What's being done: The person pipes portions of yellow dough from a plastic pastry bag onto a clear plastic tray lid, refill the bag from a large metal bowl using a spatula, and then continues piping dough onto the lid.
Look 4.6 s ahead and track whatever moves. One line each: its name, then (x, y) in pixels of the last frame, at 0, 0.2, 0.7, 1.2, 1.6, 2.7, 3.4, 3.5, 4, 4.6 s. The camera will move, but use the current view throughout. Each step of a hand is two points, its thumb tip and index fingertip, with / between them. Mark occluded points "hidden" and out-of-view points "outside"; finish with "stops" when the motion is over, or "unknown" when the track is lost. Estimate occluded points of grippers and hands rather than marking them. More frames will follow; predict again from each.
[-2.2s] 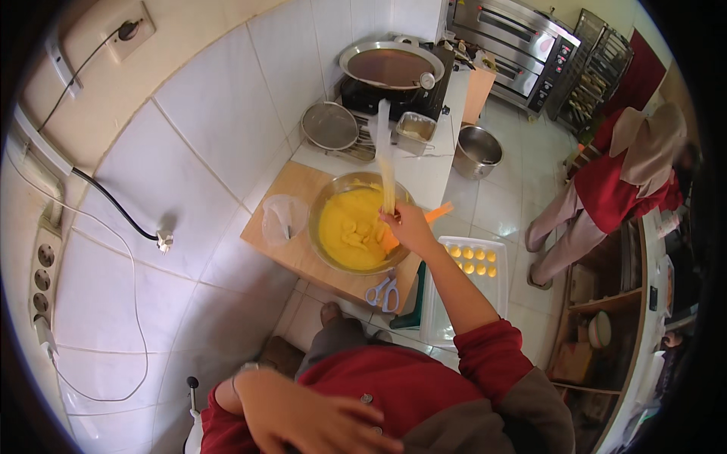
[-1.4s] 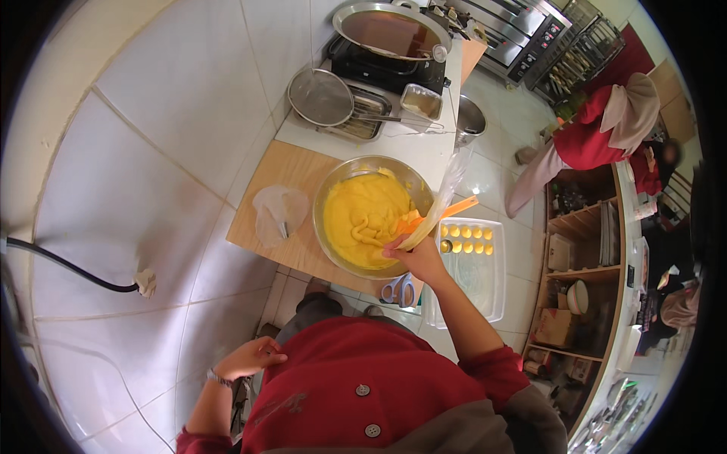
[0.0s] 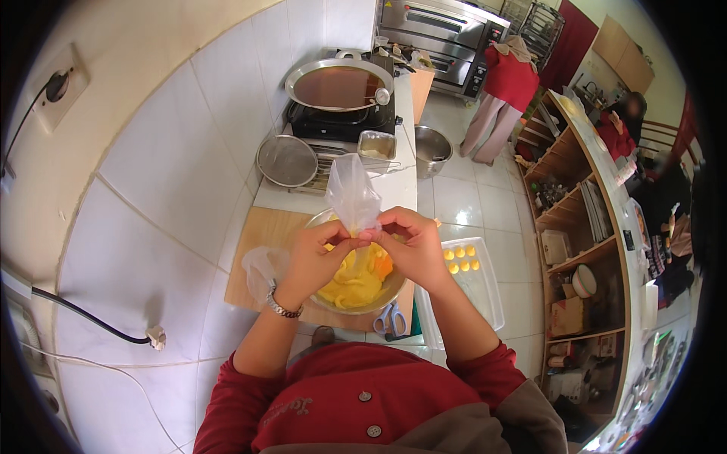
clear plastic piping bag with yellow dough: (357, 221) (354, 223) (322, 220) (342, 232) (347, 238) (372, 224) (340, 221) (338, 218) (327, 227) (345, 251)
left hand: (358, 244)/(351, 241) (344, 232)/(338, 233) (322, 234)/(334, 234) (305, 234)/(318, 225) (294, 234)/(309, 224) (390, 216)/(395, 209) (386, 223)/(389, 215) (383, 223)/(387, 215) (371, 225)/(375, 222) (371, 259)/(375, 260)
right hand: (368, 236)/(370, 224) (389, 225)/(393, 222) (344, 252)/(350, 239) (393, 217)/(382, 217) (394, 229)/(376, 223) (382, 231)/(380, 232) (355, 234)/(357, 240) (357, 234)/(359, 236) (340, 237)/(340, 235) (356, 239)/(358, 235)

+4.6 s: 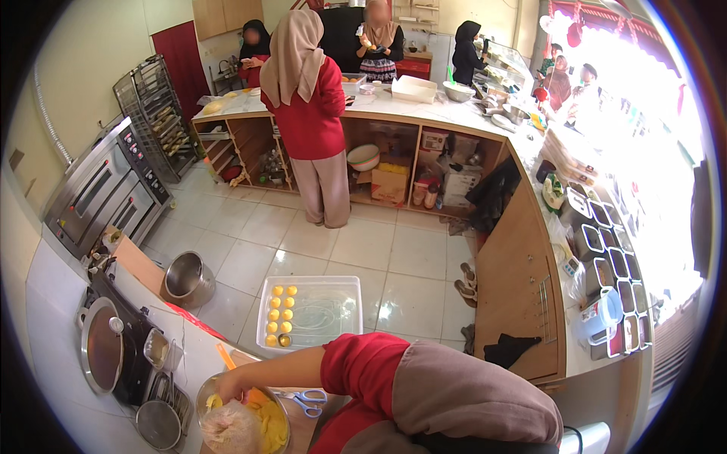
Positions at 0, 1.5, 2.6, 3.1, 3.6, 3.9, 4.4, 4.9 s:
clear plastic piping bag with yellow dough: (231, 427) (225, 434) (201, 453) outside outside outside (216, 449) (214, 439)
orange spatula: (236, 372) (236, 372) (236, 372) (249, 399) (271, 392) (266, 390) (209, 386) (185, 414)
left hand: (235, 417)/(237, 413) (223, 419)/(212, 418) (187, 432)/(196, 437) (190, 440)/(180, 441) (209, 439)/(196, 440) (221, 443)/(200, 442) (219, 428)/(191, 427) (227, 417)/(192, 411)
right hand: (226, 410)/(225, 404) (234, 411)/(234, 407) (238, 368)/(229, 358) (250, 385)/(251, 383) (275, 384)/(290, 373) (277, 377)/(294, 370) (227, 363)/(241, 358) (194, 394)/(197, 390)

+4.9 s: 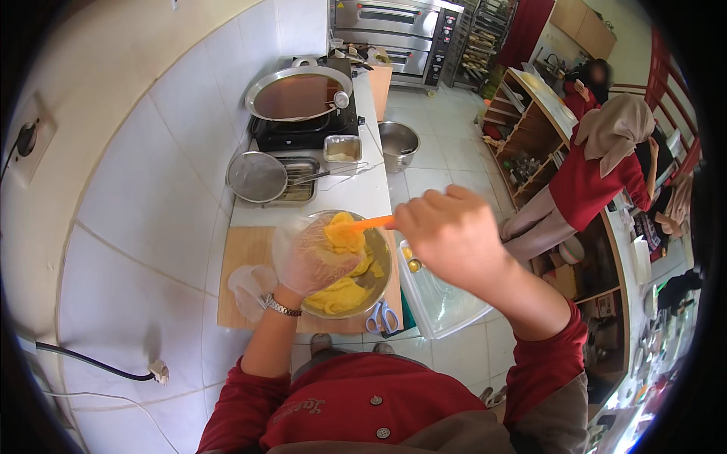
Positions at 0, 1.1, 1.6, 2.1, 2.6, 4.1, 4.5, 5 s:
clear plastic piping bag with yellow dough: (318, 252) (307, 239) (289, 242) (287, 241) (275, 249) (278, 240) (274, 240) (264, 240)
orange spatula: (369, 224) (381, 205) (378, 245) (379, 265) (367, 265) (378, 246) (365, 289) (358, 279)
left hand: (358, 258)/(340, 218) (336, 243)/(316, 208) (320, 238)/(303, 212) (316, 239)/(299, 212) (302, 251)/(284, 222) (300, 228)/(290, 213) (279, 232)/(277, 203) (291, 244)/(276, 210)
right hand: (409, 228)/(425, 232) (427, 225)/(435, 223) (445, 252)/(457, 245) (393, 260)/(404, 259) (387, 271)/(401, 284) (419, 263)/(422, 266) (381, 286)/(396, 288) (383, 287)/(393, 301)

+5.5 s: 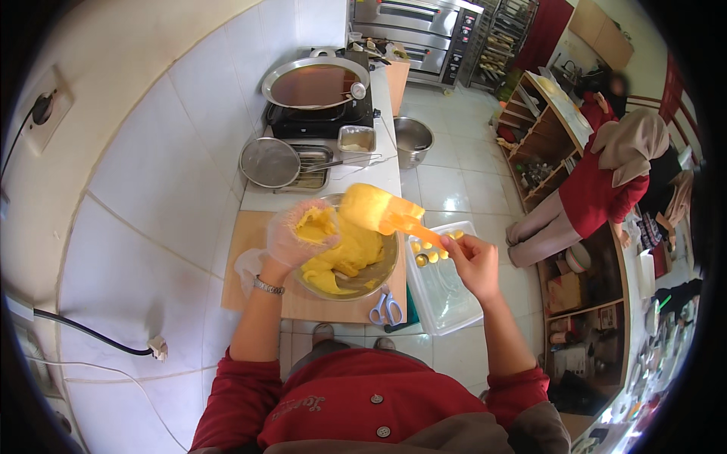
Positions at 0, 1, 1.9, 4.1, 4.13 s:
clear plastic piping bag with yellow dough: (307, 232) (298, 216) (298, 219) (323, 236) (323, 236)
orange spatula: (406, 224) (397, 234) (382, 250) (373, 223) (374, 223)
left hand: (337, 237)/(324, 208) (311, 205)/(305, 195) (328, 221)/(313, 193) (355, 240)/(342, 209) (355, 240)/(343, 209)
right hand: (444, 241)/(455, 257) (438, 270)/(451, 269) (404, 265)/(407, 280) (422, 263)/(433, 263) (422, 263)/(434, 263)

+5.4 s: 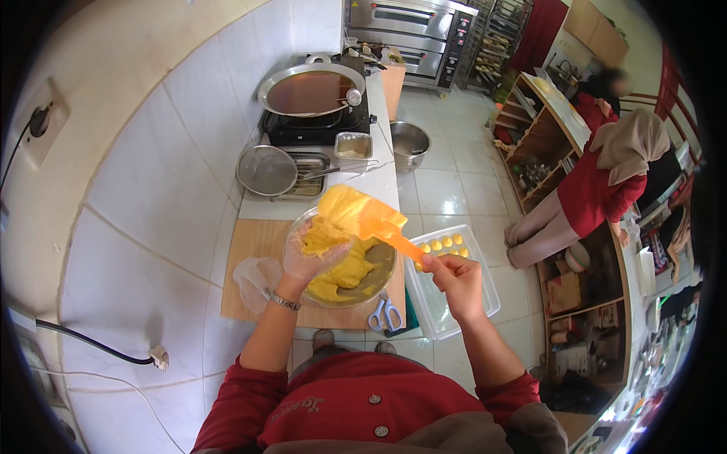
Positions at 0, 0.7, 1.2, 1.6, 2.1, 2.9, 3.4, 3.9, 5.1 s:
clear plastic piping bag with yellow dough: (317, 244) (304, 246) (322, 243) (326, 227) (333, 209) (335, 217) (329, 217) (331, 224) (354, 235)
orange spatula: (386, 230) (376, 267) (384, 272) stops
left hand: (346, 247)/(336, 221) (326, 258)/(319, 223) (340, 259)/(334, 230) (343, 247)/(339, 225) (317, 230)/(322, 215) (306, 197)/(323, 198) (315, 210)/(316, 205) (322, 210)/(326, 199) (318, 212)/(312, 206)
right hand: (426, 260)/(427, 270) (390, 259)/(400, 253) (366, 210)/(357, 220) (364, 180)/(355, 190) (390, 163)/(378, 172) (330, 199)/(331, 201) (331, 205)/(334, 201) (352, 230)/(354, 192) (348, 210)/(341, 223)

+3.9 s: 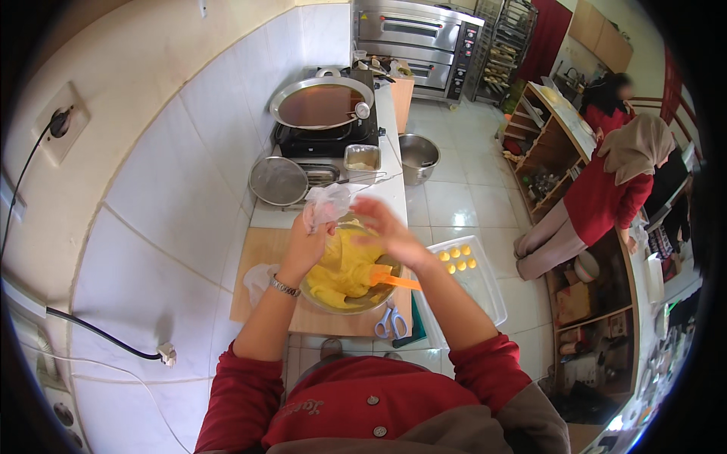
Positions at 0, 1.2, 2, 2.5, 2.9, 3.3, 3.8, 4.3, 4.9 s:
clear plastic piping bag with yellow dough: (335, 233) (357, 244) (377, 239) (374, 240) (404, 220) (393, 225) (359, 216) (397, 189) (378, 196)
clear piping bag with metal nozzle: (259, 281) (259, 281) (251, 296) (259, 294) (284, 282) (304, 278) (325, 252) (353, 231) (347, 221)
left hand: (326, 219)/(331, 209) (321, 220)/(316, 215) (270, 293)/(258, 286) (282, 283)/(278, 280) (311, 265)/(309, 270) (337, 269)/(336, 261) (367, 242)/(364, 217) (394, 226)/(391, 210) (392, 213)/(386, 190)
right hand: (355, 238)/(357, 202) (352, 219)/(345, 232) (385, 196)/(385, 217) (354, 213)/(363, 231) (436, 182)/(433, 199) (431, 166)/(435, 201) (370, 150)/(381, 185) (401, 137)/(409, 162) (384, 142)/(387, 170)

